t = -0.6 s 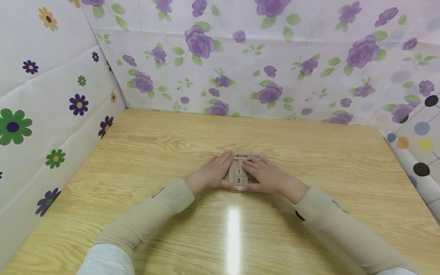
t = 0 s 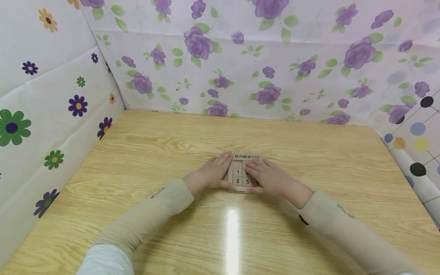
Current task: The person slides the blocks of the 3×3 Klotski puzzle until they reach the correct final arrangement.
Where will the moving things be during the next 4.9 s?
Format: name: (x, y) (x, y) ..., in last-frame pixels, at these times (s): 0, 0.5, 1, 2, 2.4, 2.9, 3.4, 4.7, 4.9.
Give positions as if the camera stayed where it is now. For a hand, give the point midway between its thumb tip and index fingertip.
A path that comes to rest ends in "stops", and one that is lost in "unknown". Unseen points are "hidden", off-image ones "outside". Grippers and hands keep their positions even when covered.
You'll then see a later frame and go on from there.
wooden tile number 1: (238, 173) (238, 172) (238, 164) stops
wooden tile number 4: (247, 173) hidden hidden (247, 173) (238, 172) stops
right hand: (242, 177) (233, 181) (231, 174) (239, 182) (234, 181) (249, 179) (247, 181) (250, 181) (250, 183)

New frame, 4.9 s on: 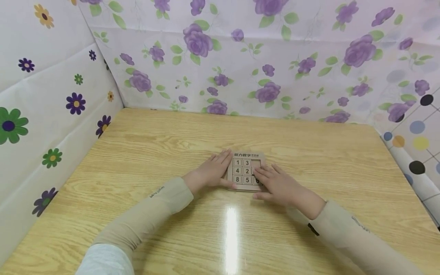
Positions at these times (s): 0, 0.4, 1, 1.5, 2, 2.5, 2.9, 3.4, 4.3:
wooden tile number 3: (247, 163) (247, 163) (247, 163) (256, 164) stops
right hand: (250, 182) (249, 181) (240, 173) (249, 174) (246, 181) (244, 176) (244, 173) (249, 182) (245, 182)

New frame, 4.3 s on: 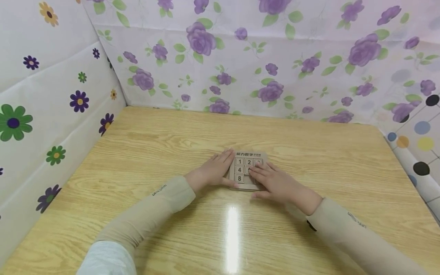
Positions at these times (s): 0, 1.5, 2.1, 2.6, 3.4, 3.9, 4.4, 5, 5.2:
wooden tile number 5: (249, 171) (250, 171) (250, 171) (250, 171) (250, 171) (250, 171) (250, 171) (259, 171) (259, 171)
wooden tile number 6: hidden hidden (259, 180) (250, 180) stops
wooden tile number 7: (259, 171) (259, 171) (259, 171) (259, 171) (259, 177) (259, 180) (259, 180) (259, 180) hidden
right hand: (247, 181) (238, 192) (257, 191) (249, 191) (255, 187) (254, 189) (244, 183) (257, 182) (253, 186)

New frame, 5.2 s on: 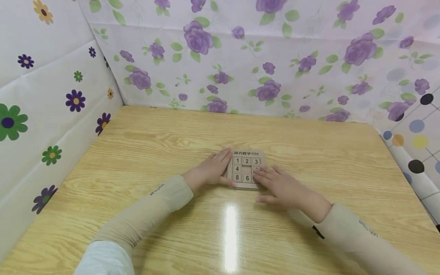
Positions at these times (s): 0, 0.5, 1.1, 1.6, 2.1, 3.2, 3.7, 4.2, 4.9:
wooden tile number 4: (237, 169) (237, 169) (237, 169) (237, 169) (237, 169) (237, 177) stops
wooden tile number 6: (247, 178) (247, 172) (247, 169) (247, 169) (247, 169) (247, 169) (247, 170) (243, 169) (237, 169)
wooden tile number 8: (237, 177) (237, 177) (238, 178) (245, 178) (247, 178) hidden (247, 178) stops
right hand: (251, 185) (246, 186) (236, 190) (242, 190) (242, 186) (236, 190) (242, 181) unknown

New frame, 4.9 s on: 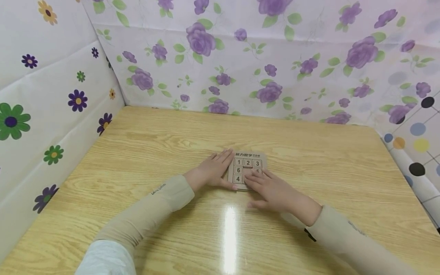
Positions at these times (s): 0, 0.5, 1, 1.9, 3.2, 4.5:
wooden tile number 7: hidden hidden (258, 181) (252, 180) (248, 180) (248, 180)
right hand: (243, 189) (243, 183) (248, 183) (250, 192) (254, 190) (241, 182)

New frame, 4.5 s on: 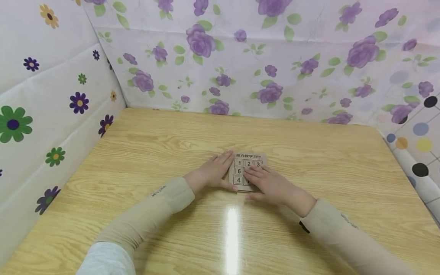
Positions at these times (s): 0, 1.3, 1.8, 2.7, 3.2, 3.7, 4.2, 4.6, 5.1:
wooden tile number 4: (239, 180) (239, 180) (239, 180) (239, 181) (239, 172) stops
wooden tile number 6: (239, 171) (240, 172) (248, 172) stops
wooden tile number 7: (248, 181) (248, 181) (248, 181) (248, 181) (248, 181) (248, 181) (248, 181) (239, 180) (239, 180)
wooden tile number 8: (249, 172) hidden hidden (259, 172) stops
right hand: (242, 183) (235, 184) (242, 184) (238, 191) (238, 184) (243, 188) (247, 193) (239, 194) (247, 192)

